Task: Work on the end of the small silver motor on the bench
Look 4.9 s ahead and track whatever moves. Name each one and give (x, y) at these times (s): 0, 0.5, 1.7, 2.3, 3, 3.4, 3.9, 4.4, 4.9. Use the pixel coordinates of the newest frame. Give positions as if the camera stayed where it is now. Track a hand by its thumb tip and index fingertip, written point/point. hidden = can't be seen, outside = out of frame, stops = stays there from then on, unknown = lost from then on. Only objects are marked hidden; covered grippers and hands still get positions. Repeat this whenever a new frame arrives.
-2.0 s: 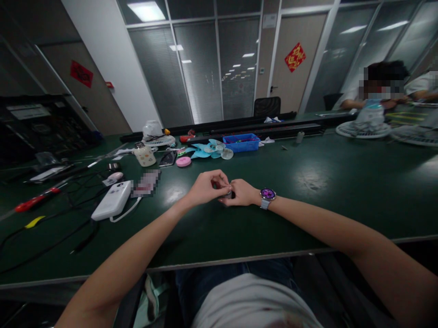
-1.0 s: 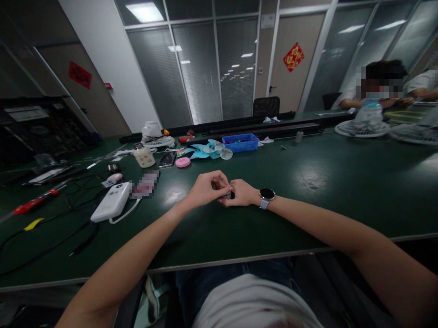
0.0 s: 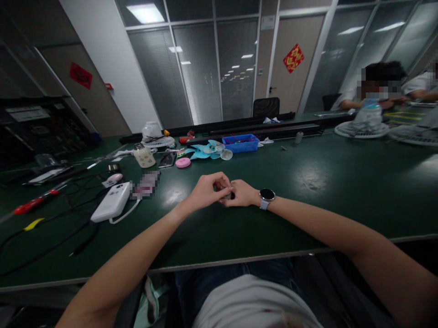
left hand: (232, 190)/(230, 188) (232, 190)/(230, 188) (230, 190)/(230, 189) (229, 190)/(231, 189) (231, 190)/(230, 188) (232, 190)/(228, 186) (232, 189)/(226, 183) (230, 186)/(223, 181) (228, 187)/(223, 181)

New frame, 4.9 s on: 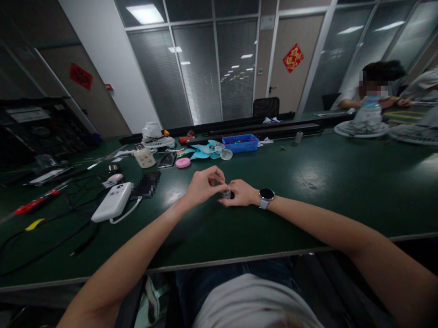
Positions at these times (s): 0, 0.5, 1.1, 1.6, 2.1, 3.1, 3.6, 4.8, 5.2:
left hand: (228, 187)/(222, 181) (231, 191)/(225, 183) (232, 191)/(227, 185) (232, 192)/(228, 188) (232, 190)/(229, 186) (232, 190)/(229, 187) stops

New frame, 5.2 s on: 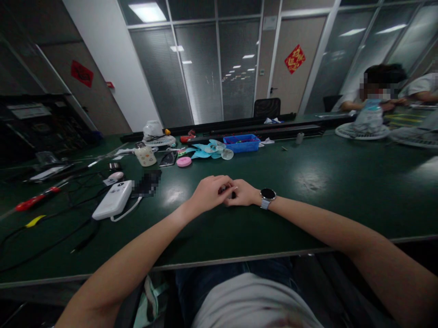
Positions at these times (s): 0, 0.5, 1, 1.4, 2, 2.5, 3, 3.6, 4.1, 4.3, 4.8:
left hand: (233, 190)/(232, 189) (232, 188)/(233, 187) (231, 189)/(233, 187) (233, 188)/(234, 185) (233, 189)/(233, 188) (232, 189)/(234, 187) (232, 188)/(233, 180) (227, 184)/(227, 175) (218, 185)/(219, 178) (217, 190)/(221, 182) (214, 194)/(220, 183)

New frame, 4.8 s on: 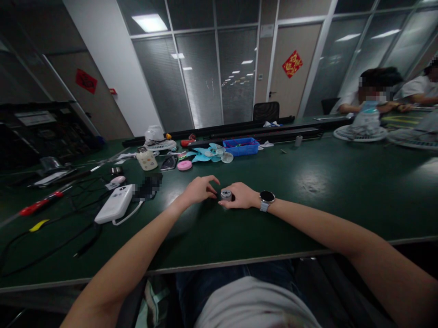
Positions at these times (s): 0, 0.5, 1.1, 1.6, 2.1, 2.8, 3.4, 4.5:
left hand: (214, 197)/(220, 186) (226, 185)/(221, 179) (228, 189)/(222, 181) (230, 192)/(225, 182) (230, 193)/(226, 185) (234, 193)/(229, 189) stops

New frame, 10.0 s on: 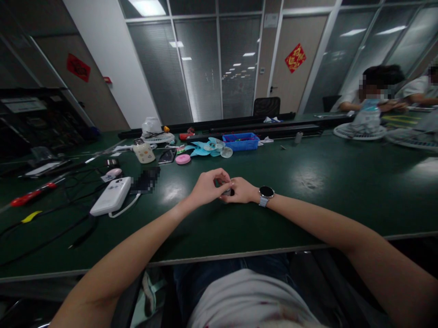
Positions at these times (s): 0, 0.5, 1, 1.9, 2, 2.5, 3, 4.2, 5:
left hand: (232, 185)/(230, 183) (233, 184)/(230, 182) (233, 184)/(230, 182) (232, 184)/(230, 182) (231, 184)/(231, 182) (231, 185)/(231, 183) (233, 183)/(230, 181) (209, 176)/(209, 169) (198, 182)/(205, 177)

